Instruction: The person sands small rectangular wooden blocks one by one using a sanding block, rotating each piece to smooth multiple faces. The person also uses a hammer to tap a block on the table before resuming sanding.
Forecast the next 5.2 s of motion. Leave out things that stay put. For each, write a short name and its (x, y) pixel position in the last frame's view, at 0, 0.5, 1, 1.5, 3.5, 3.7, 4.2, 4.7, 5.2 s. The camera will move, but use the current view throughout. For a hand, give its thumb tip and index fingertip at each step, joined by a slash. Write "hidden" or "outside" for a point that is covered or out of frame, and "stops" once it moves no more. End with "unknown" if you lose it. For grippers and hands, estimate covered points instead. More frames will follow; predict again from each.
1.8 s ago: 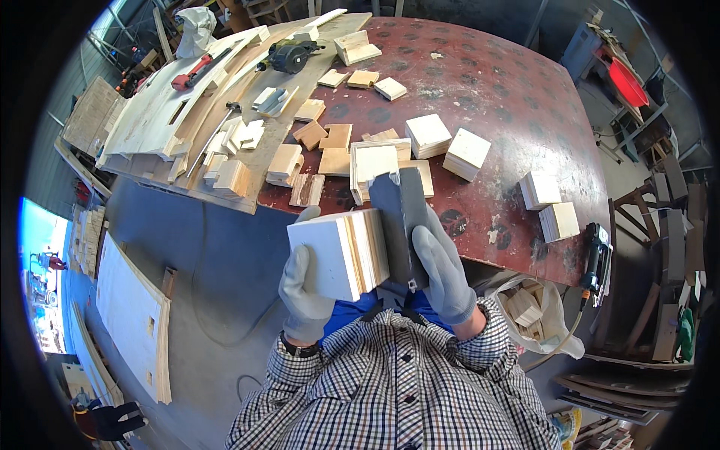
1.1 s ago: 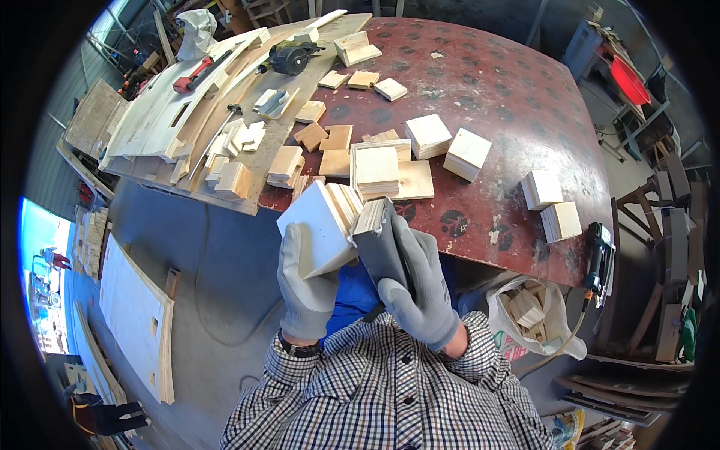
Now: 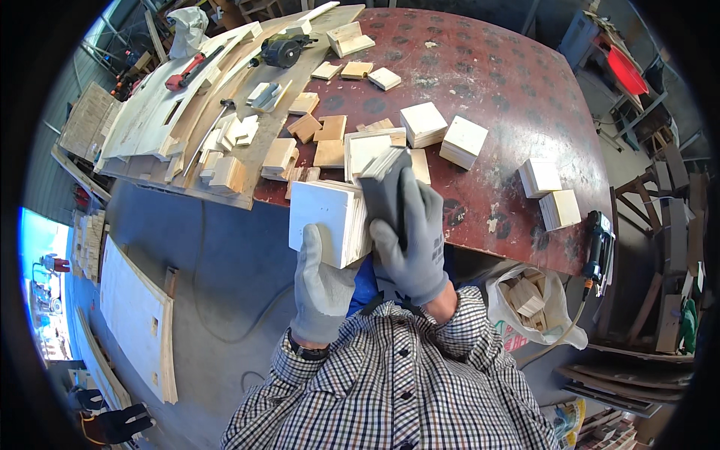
dark gray sanding block: (386, 193) (384, 192) (373, 211) (371, 198) (381, 265) (399, 251) (358, 226) (395, 205) (375, 265)
layered plywood block: (330, 223) (319, 223) (315, 221) (317, 227) (309, 245) (294, 232) (313, 225) (321, 233) (318, 230)
left hand: (307, 227)/(335, 205) (314, 235)/(301, 216) (311, 235)/(287, 216) (322, 240)/(282, 219) (258, 242)/(291, 216) (248, 229)/(289, 202) (345, 273)/(292, 230) (275, 237)/(326, 203) (338, 252)/(276, 220)
right hand: (373, 228)/(403, 176) (376, 232)/(403, 177) (371, 248)/(382, 197) (369, 240)/(371, 191) (399, 273)/(376, 238) (424, 257)/(398, 224) (348, 269)/(390, 205) (386, 228)/(415, 181) (385, 265)/(374, 230)

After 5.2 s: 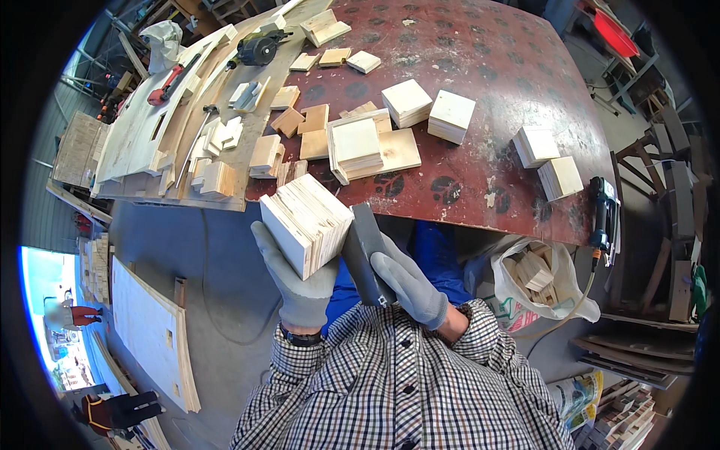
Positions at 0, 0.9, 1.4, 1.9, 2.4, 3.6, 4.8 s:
dark gray sanding block: (367, 254) (361, 254) (395, 221) (337, 197) (364, 181) (324, 230) (502, 234)
layered plywood block: (306, 225) (278, 209) (279, 224) (292, 226) (314, 219) (318, 189) (406, 215)
left hand: (331, 244)/(262, 221) (235, 225)/(270, 179) (257, 228)/(307, 200) (301, 230)/(316, 195) (273, 228)/(319, 200) (319, 228)/(341, 201) (387, 210)/(398, 213)
right hand: (375, 254)/(363, 218) (372, 256)/(360, 219) (419, 220)/(388, 203) (349, 260)/(370, 155) (360, 230)/(406, 144) (347, 254)/(354, 210) (491, 248)/(526, 229)

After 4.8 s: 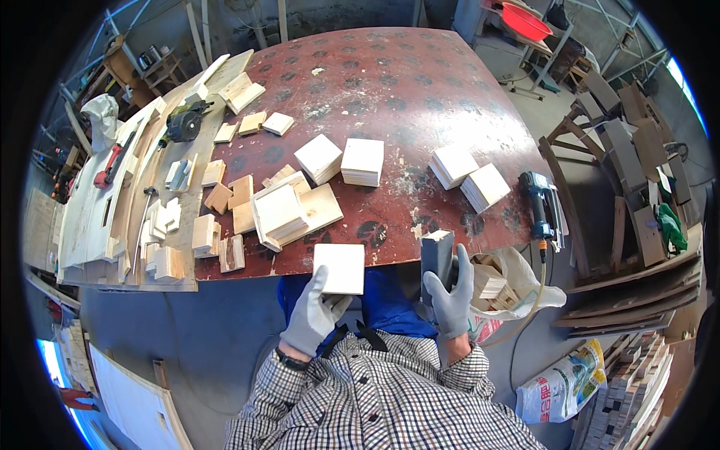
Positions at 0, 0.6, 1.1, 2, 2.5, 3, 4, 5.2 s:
dark gray sanding block: (436, 261) (466, 289) (431, 287) (422, 249) (442, 222) (335, 270) (340, 235) (375, 221)
layered plywood block: (339, 269) (414, 216) (414, 216) (421, 212) (439, 189) (445, 195) stops
layered plywood block: (362, 162) (362, 162) (367, 165) (201, 302) (253, 306) (287, 292) (286, 320) (285, 315)
left hand: (320, 268)/(335, 266) (394, 216)/(376, 185) (363, 168)/(373, 139) (230, 299)/(157, 312) (289, 307)/(205, 288) (287, 329)/(281, 277) (251, 351)/(266, 297) (272, 350)/(271, 330)
right hand: (428, 277)/(460, 248) (459, 295)/(483, 275) (428, 310)/(453, 271) (421, 251)/(443, 220) (441, 225)/(448, 204) (339, 314)/(347, 236) (338, 245)/(348, 194) (377, 235)/(389, 199)

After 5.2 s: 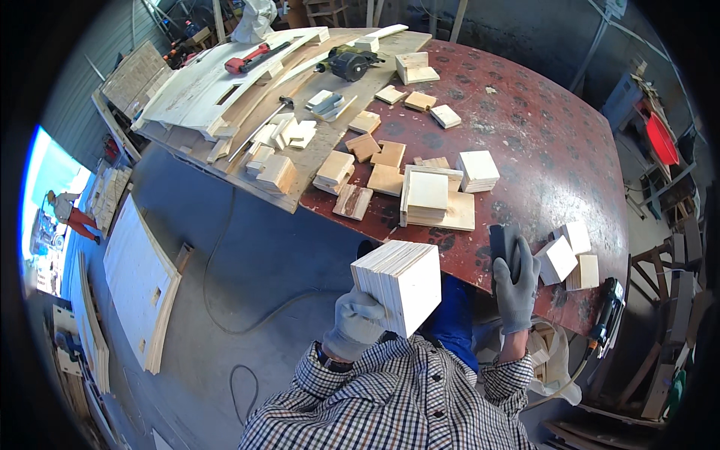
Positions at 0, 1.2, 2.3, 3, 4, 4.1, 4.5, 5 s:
dark gray sanding block: (501, 250) (513, 243) stops
layered plywood block: (397, 286) (455, 266) (497, 219) (487, 233) (488, 221) stops
steel claw hammer: (261, 126) (261, 126) (301, 136) (523, 284) (527, 279) (515, 280) stops
left hand: (361, 309)/(372, 291) (237, 157)/(222, 147) (314, 221)/(316, 229) (474, 272)/(471, 216) (476, 281)/(469, 220) stops
right hand: (500, 262)/(521, 238) (451, 289)/(466, 243) (479, 263)/(491, 223) (531, 280)/(510, 291) (534, 275)/(513, 290) (527, 279)/(508, 297) stops

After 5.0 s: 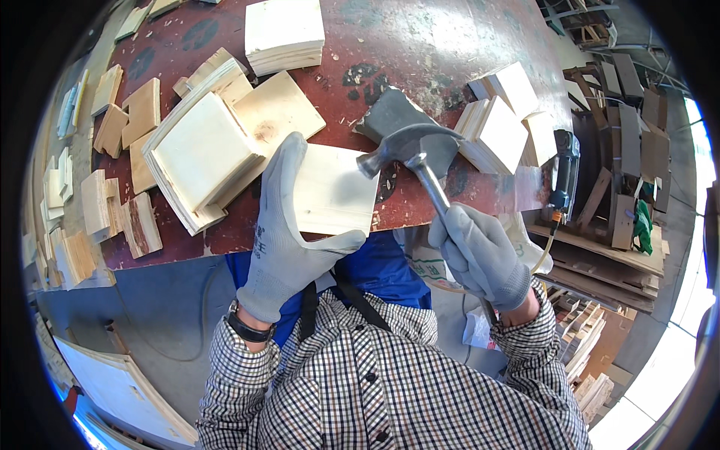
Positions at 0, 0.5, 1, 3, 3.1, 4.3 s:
steel claw hammer: (436, 197) (467, 180) (466, 181) (357, 287) (358, 286) (371, 253)
left hand: (362, 236)/(296, 144) (357, 236)/(293, 146) (355, 235)/(293, 145) (366, 228)/(311, 144) (367, 226)/(310, 142) (371, 222)/(307, 136)
right hand: (456, 205)/(439, 241) (477, 199)/(454, 232) (461, 214)/(453, 227) (402, 288)/(399, 253) (401, 281)/(399, 248) (416, 257)/(413, 236)

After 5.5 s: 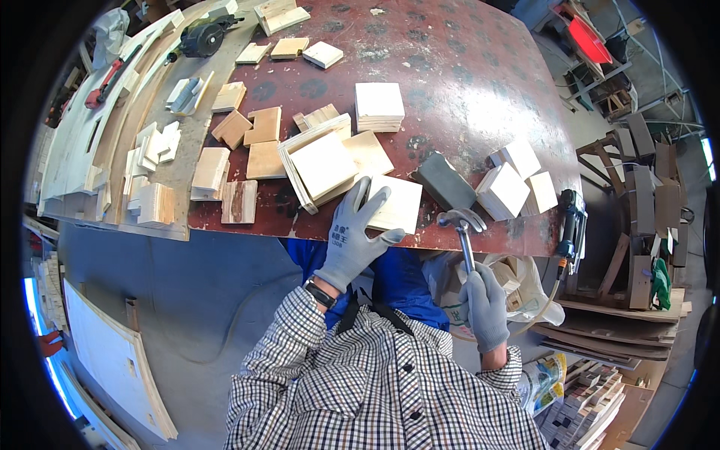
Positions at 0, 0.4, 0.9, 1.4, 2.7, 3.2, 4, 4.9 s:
dark gray sanding block: (444, 182) (444, 182) (444, 182) (444, 182) (429, 254) (428, 206) (385, 266) (360, 260)
layered plywood block: (393, 204) (392, 204) (392, 204) (392, 204) (387, 261) (365, 269) (317, 275) (312, 290)
steel claw hammer: (468, 255) (497, 225) (166, 173) (183, 175) (184, 190) stops
left hand: (401, 234)/(385, 191) (429, 315)/(424, 261) (190, 236)/(194, 233) (188, 216)/(179, 214) (400, 282)/(396, 210) (372, 306)/(330, 223) (320, 321)/(287, 242) (295, 314)/(304, 262)
right hand: (473, 273)/(461, 265) (494, 238)/(489, 202) (464, 235)/(462, 209) (507, 254)/(508, 233) (416, 289)/(448, 225) (406, 238)/(430, 181) (387, 317)/(398, 229) (359, 293)/(375, 215)

